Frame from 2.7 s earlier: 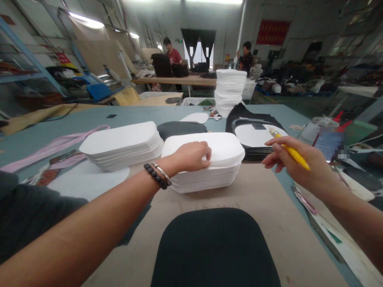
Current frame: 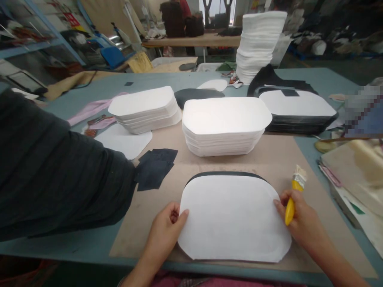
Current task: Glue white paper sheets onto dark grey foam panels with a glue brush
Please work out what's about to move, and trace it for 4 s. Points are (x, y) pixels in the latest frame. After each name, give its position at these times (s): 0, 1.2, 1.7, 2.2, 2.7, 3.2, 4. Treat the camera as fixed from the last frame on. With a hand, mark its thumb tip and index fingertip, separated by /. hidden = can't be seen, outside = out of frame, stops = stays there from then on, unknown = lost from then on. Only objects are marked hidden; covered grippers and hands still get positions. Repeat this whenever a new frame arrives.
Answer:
yellow-handled glue brush: (295, 194) (293, 189) (295, 187) (298, 186) (294, 187) (293, 187) (253, 184)
white rounded paper sheet: (233, 218) (229, 212) (236, 213) (237, 212) (230, 207) (234, 208) (226, 210)
left hand: (190, 211)/(181, 220) (187, 205)/(180, 214) (184, 207)/(182, 214) (186, 207)/(184, 214) (188, 205)/(183, 209) (215, 204)/(207, 187) (223, 209)/(218, 185)
right hand: (276, 202)/(283, 204) (273, 198)/(279, 197) (277, 201)/(284, 201) (278, 200)/(286, 196) (279, 199)/(279, 193) (278, 199)/(278, 194) (237, 197)/(241, 193)

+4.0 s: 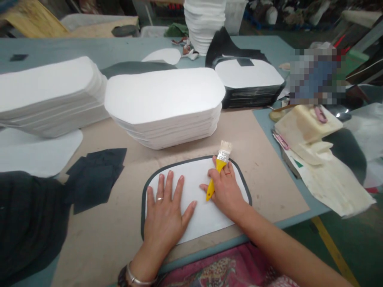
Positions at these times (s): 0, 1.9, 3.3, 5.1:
yellow-handled glue brush: (219, 167) (226, 171) (220, 162) hidden
small dark rectangular patch: hidden (113, 192) (196, 180) hidden
left hand: (191, 201)/(182, 178) (106, 201)/(108, 202) (189, 179)/(187, 188) unknown
right hand: (204, 184)/(208, 180) (214, 192)/(216, 185) (206, 174)/(209, 172) unknown

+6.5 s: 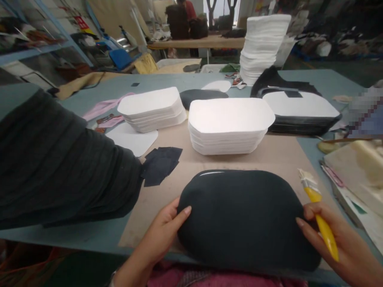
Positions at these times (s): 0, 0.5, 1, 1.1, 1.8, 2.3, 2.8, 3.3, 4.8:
yellow-handled glue brush: (317, 206) (297, 201) (312, 203) (312, 207) (313, 208) (301, 209) (268, 229) (286, 220) hidden
dark grey foam panel: (247, 219) (234, 208) (235, 205) (235, 208) (234, 207) (233, 207) (234, 206) (231, 202) (233, 197)
left hand: (194, 206)/(198, 197) (193, 191)/(187, 199) (184, 192)/(182, 190) (187, 192)/(183, 191) (189, 192)/(186, 191) (187, 194)/(183, 193) stops
right hand: (297, 222)/(304, 221) (282, 217)/(284, 215) (288, 213)/(295, 214) (288, 211)/(295, 212) (290, 211)/(297, 211) (275, 230)/(282, 226) (261, 246)/(258, 246) (271, 240)/(275, 240) unknown

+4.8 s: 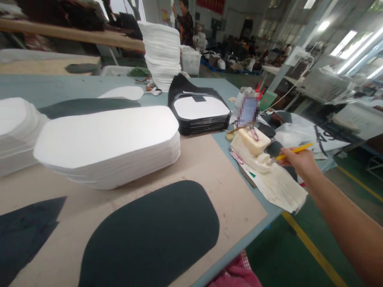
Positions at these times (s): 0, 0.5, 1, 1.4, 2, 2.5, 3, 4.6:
yellow-handled glue brush: hidden hidden (203, 106) (19, 132) (70, 81) (132, 87) (175, 94) hidden

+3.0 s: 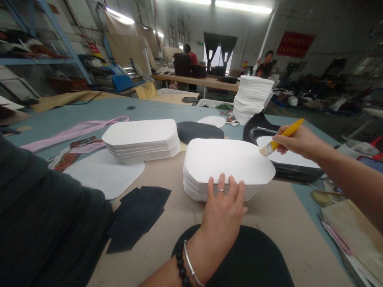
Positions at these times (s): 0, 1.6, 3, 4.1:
yellow-handled glue brush: (281, 138) hidden (295, 155) (290, 158)
left hand: (245, 207)/(243, 183) (244, 180)/(234, 177) (274, 157)/(252, 163) (275, 159)/(253, 162)

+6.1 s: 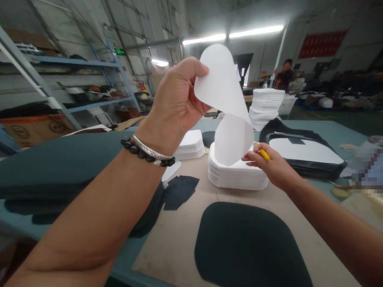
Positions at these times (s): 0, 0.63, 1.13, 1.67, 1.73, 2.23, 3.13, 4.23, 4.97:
yellow-handled glue brush: (262, 152) (342, 196) (329, 261) (320, 252) (321, 252) (319, 250) (315, 246) (316, 239) (273, 223)
white rounded paper sheet: (227, 104) (247, 190) (250, 253) (247, 245) (246, 245) (249, 250) (245, 243) (251, 244) (245, 244)
left hand: (206, 74)/(211, 64) (198, 185)/(192, 185) (203, 237)/(199, 249) (205, 232)/(200, 244) (205, 232)/(200, 244) (203, 236)/(199, 247) (205, 236)/(198, 240) (227, 226)/(215, 210) (244, 241)/(240, 215)
right hand: (246, 153)/(252, 155) (311, 200)/(328, 197) (306, 268)/(314, 270) (300, 261)/(308, 265) (300, 261)/(308, 264) (299, 266)/(309, 267) (305, 260)/(302, 252) (315, 274)/(298, 250) (259, 236)/(262, 232)

